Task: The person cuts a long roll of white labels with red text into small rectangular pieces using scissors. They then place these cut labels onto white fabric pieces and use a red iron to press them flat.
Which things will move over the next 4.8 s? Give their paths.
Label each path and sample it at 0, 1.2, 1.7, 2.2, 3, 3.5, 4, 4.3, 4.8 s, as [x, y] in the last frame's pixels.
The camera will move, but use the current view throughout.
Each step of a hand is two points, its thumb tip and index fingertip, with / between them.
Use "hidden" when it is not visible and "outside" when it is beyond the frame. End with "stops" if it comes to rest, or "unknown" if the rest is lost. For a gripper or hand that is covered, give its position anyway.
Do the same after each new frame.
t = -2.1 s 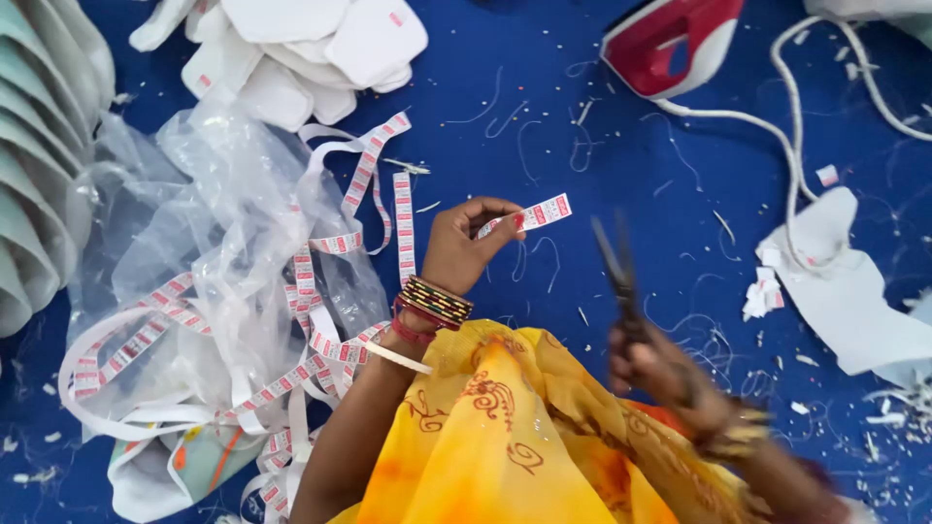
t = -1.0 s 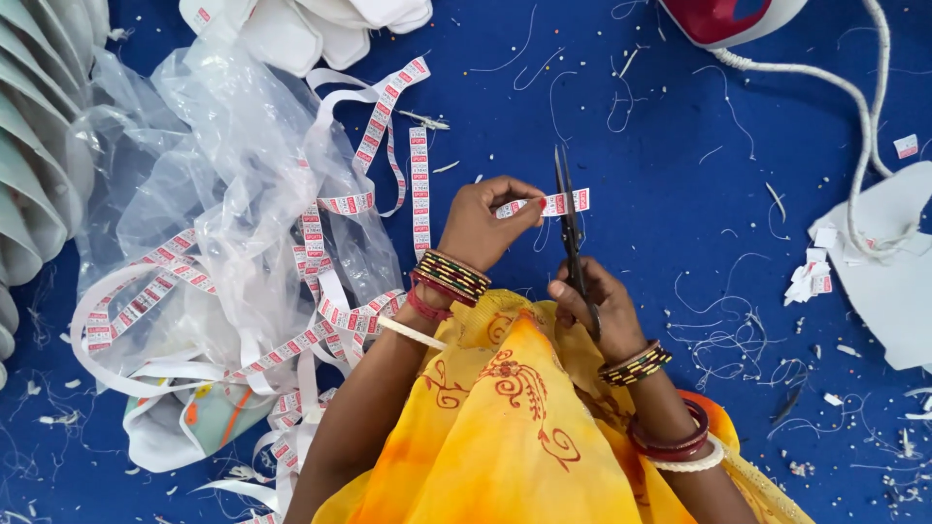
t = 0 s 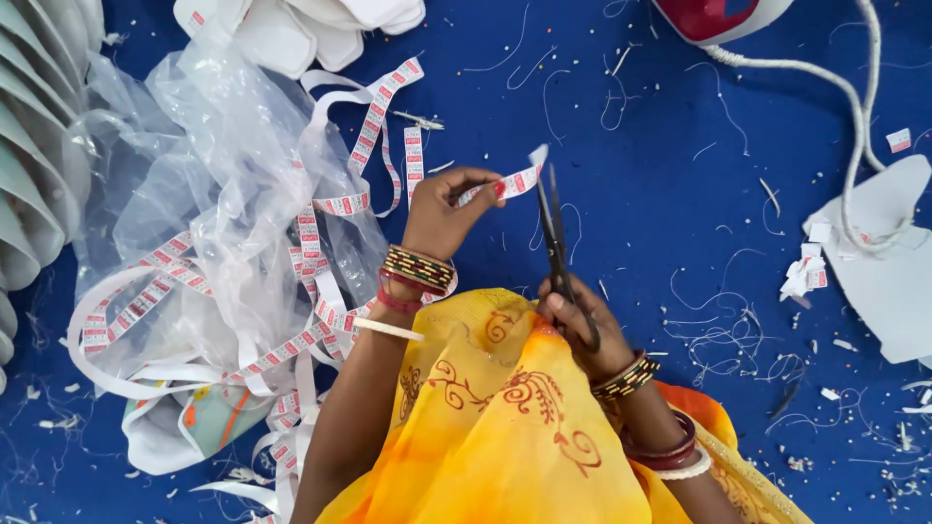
black scissors: [558, 262] [701, 234] [821, 266] [654, 205] [551, 270] [535, 280] [556, 245] [562, 237] [561, 231]
long white label strip with red text: [514, 183] [495, 177] [493, 201] [500, 191] [493, 194] [479, 179] [512, 194] [525, 191] [528, 192]
small cut label: hidden hidden hidden [602, 252] [562, 250] [531, 248] stops
left hand: [498, 189]/[500, 181] [472, 193]/[471, 182] [476, 210]/[477, 199] [483, 200]/[485, 193] [475, 199]/[481, 187] [458, 189]/[461, 177] [490, 200]/[497, 190] [499, 195]/[506, 186] [505, 196]/[510, 188]
right hand: [550, 298]/[541, 291] [702, 273]/[716, 247] [812, 292]/[843, 286] [624, 257]/[634, 239] [557, 305]/[543, 302] [544, 306]/[528, 309] [548, 277]/[545, 280] [551, 272]/[550, 273] [551, 266]/[548, 266]

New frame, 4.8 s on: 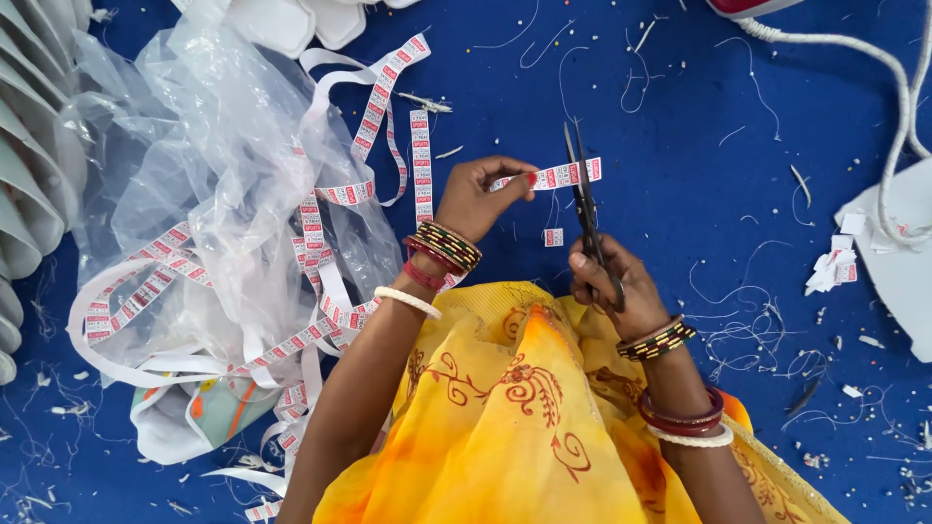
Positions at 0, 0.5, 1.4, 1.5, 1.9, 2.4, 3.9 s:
black scissors: [588, 218] [584, 217] [569, 218] [570, 218] [589, 205] [602, 233] [572, 214]
long white label strip with red text: [555, 176] [555, 177] [548, 176] [548, 176] [547, 230] [516, 164] [534, 172]
left hand: [529, 180]/[536, 172] [529, 182]/[535, 174] [535, 178]/[543, 168] [536, 176]/[542, 168] [548, 231]/[554, 225] [493, 167]/[498, 156] [499, 177]/[504, 167]
right hand: [577, 255]/[573, 255] [570, 259]/[572, 255] [556, 256]/[556, 253] [556, 256]/[557, 252] [564, 252]/[570, 234] [589, 270]/[588, 261] [561, 259]/[556, 253]

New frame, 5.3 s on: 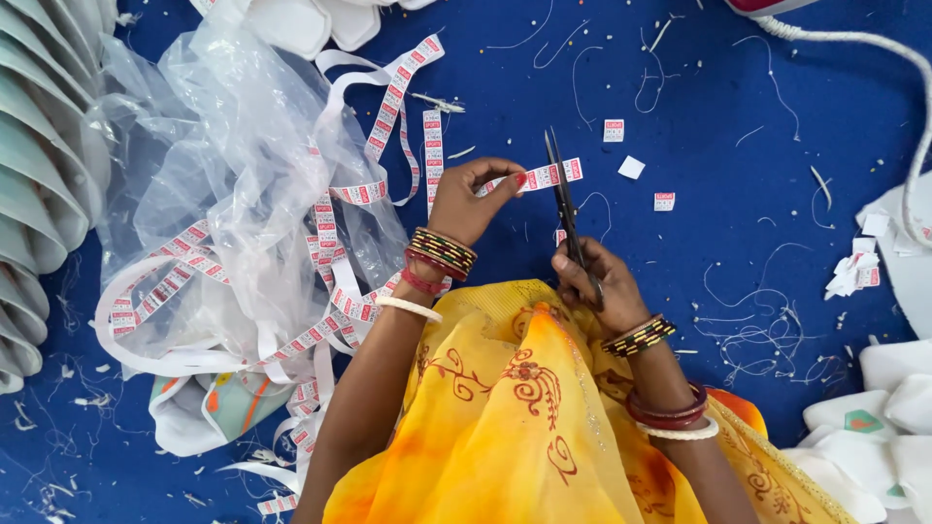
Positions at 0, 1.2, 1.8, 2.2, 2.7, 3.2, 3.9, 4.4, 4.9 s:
black scissors: [568, 221] [557, 224] [569, 212] [616, 203] [564, 225] [562, 221] [548, 228] [549, 224] [639, 169]
long white label strip with red text: [539, 178] [536, 184] [534, 214] [521, 187] [518, 165] [527, 175] [519, 175] [517, 185] [536, 207]
left hand: [519, 179]/[521, 171] [530, 184]/[531, 174] [540, 213]/[543, 205] [498, 190]/[505, 184] [486, 174]/[491, 162] [497, 182]/[501, 171] [500, 178]/[505, 169] [506, 184]/[509, 176] [510, 205]/[514, 199]
right hand: [557, 258]/[558, 258] [546, 261]/[548, 263] [547, 254]/[554, 244] [589, 240]/[603, 226] [556, 264]/[550, 262] [553, 265]/[551, 259] [538, 267]/[539, 269] [534, 270]/[539, 265] [596, 219]/[616, 200]

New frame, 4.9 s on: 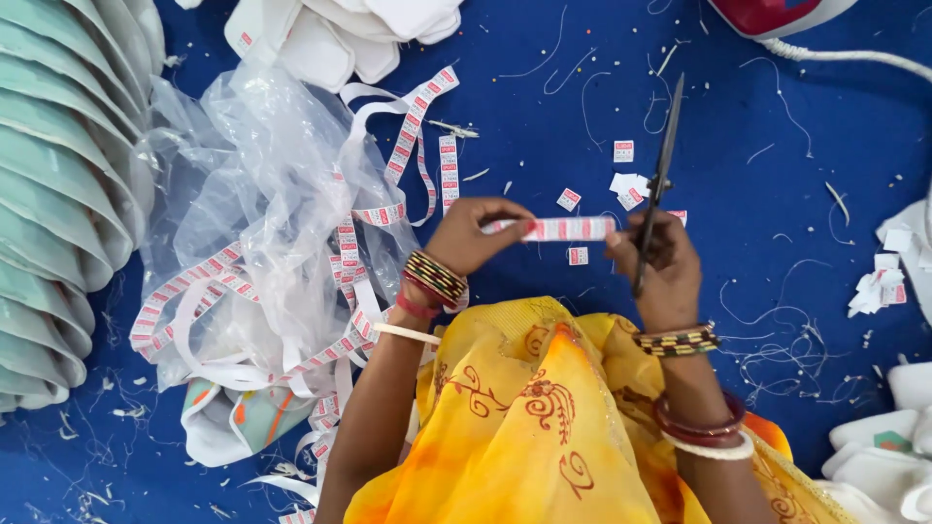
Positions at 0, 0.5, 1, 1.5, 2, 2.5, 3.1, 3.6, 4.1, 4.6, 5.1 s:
black scissors: [655, 192] [574, 251] [579, 241] [577, 255] [558, 263] [565, 241] [557, 256] [557, 243] [558, 243] [638, 201] [562, 263]
long white label strip with red text: [553, 229] [527, 185] [537, 196] [518, 188] [515, 179] [535, 203] [527, 195] [534, 207] [535, 206] [553, 248] [511, 188]
left hand: [529, 226]/[532, 221] [494, 194]/[497, 183] [508, 201]/[510, 190] [497, 193]/[499, 185] [494, 187]/[496, 179] [516, 205]/[518, 196] [518, 196]/[520, 187] [531, 206]/[533, 195] [532, 206]/[534, 195] [534, 243]/[539, 236] [488, 192]/[493, 181]
right hand: [613, 240]/[633, 222] [569, 292]/[558, 288] [570, 286]/[569, 280] [573, 292]/[571, 294] [561, 296]/[557, 304] [555, 283]/[555, 282] [548, 299]/[548, 297] [548, 284]/[547, 281] [546, 285]/[550, 281] [595, 254]/[615, 233] [564, 306]/[547, 302]

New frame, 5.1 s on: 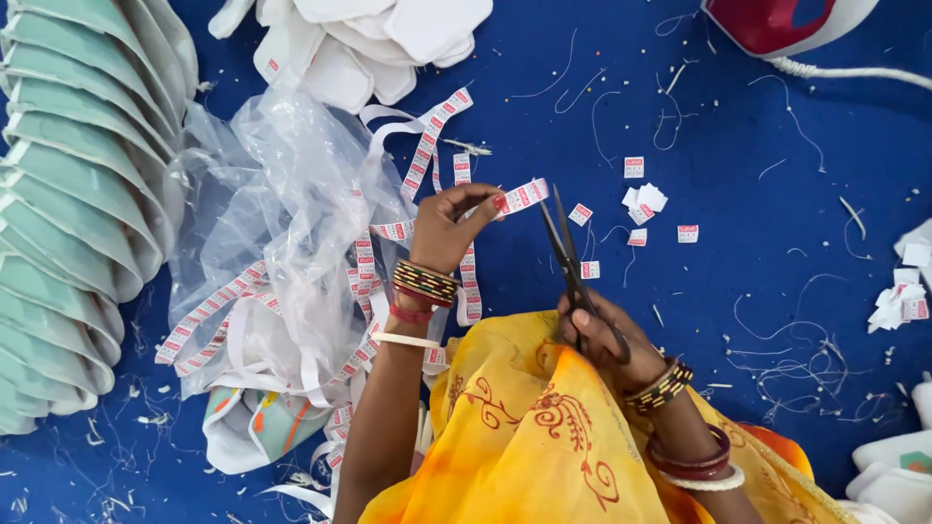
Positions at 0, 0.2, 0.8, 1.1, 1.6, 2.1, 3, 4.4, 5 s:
black scissors: [572, 271] [582, 259] [588, 254] [584, 255] [567, 265] [571, 251] [603, 253] [581, 253] [572, 267]
long white label strip with red text: [518, 198] [538, 204] [551, 216] [547, 216] [532, 204] [545, 216] [536, 211] [549, 222] [540, 214]
left hand: [496, 203]/[500, 191] [506, 211]/[510, 201] [523, 220]/[527, 210] [521, 218]/[525, 208] [515, 208]/[519, 197] [528, 216]/[532, 206] [507, 218]/[512, 208] [528, 225]/[532, 216] [526, 216]/[527, 208]
right hand: [575, 313]/[559, 310] [580, 298]/[567, 296] [580, 294]/[577, 293] [572, 299]/[574, 295] [566, 303]/[557, 308] [565, 288]/[562, 291] [589, 295]/[599, 281] [572, 295]/[572, 291] [565, 310]/[564, 305]

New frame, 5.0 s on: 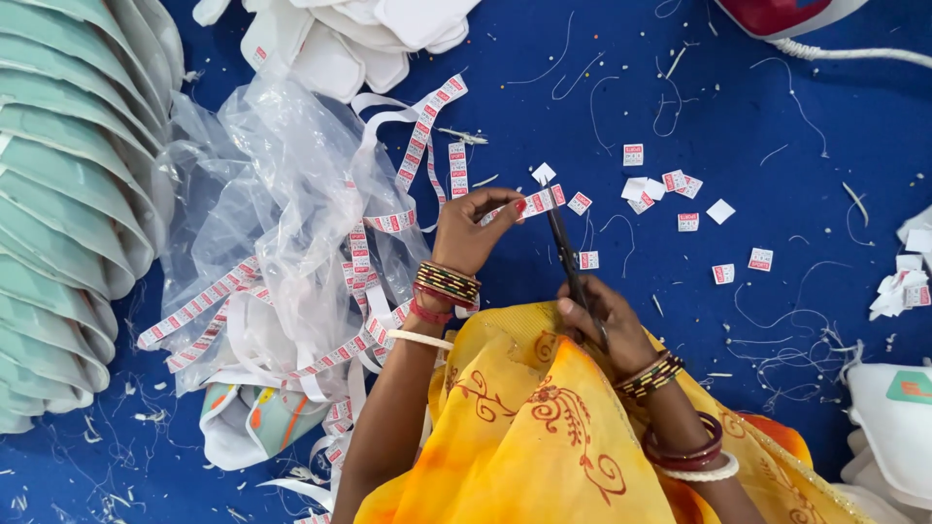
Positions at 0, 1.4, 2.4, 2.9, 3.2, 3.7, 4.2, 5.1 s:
black scissors: [566, 258] [580, 262] [572, 242] [560, 262] [555, 249] [557, 249] [642, 204] [584, 259]
long white label strip with red text: [533, 204] [509, 181] [539, 208] [522, 201] [532, 212] [527, 215] [548, 237] [542, 206]
left hand: [519, 206]/[520, 198] [477, 189]/[482, 181] [513, 214]/[516, 204] [506, 203]/[508, 196] [518, 214]/[520, 202] [516, 215]/[519, 205] [522, 236]/[526, 228] [516, 209]/[519, 199]
right hand: [560, 301]/[559, 296] [579, 308]/[575, 293] [559, 286]/[559, 282] [556, 301]/[555, 302] [547, 287]/[547, 286] [543, 295]/[550, 286] [604, 256]/[622, 236] [583, 300]/[568, 297]

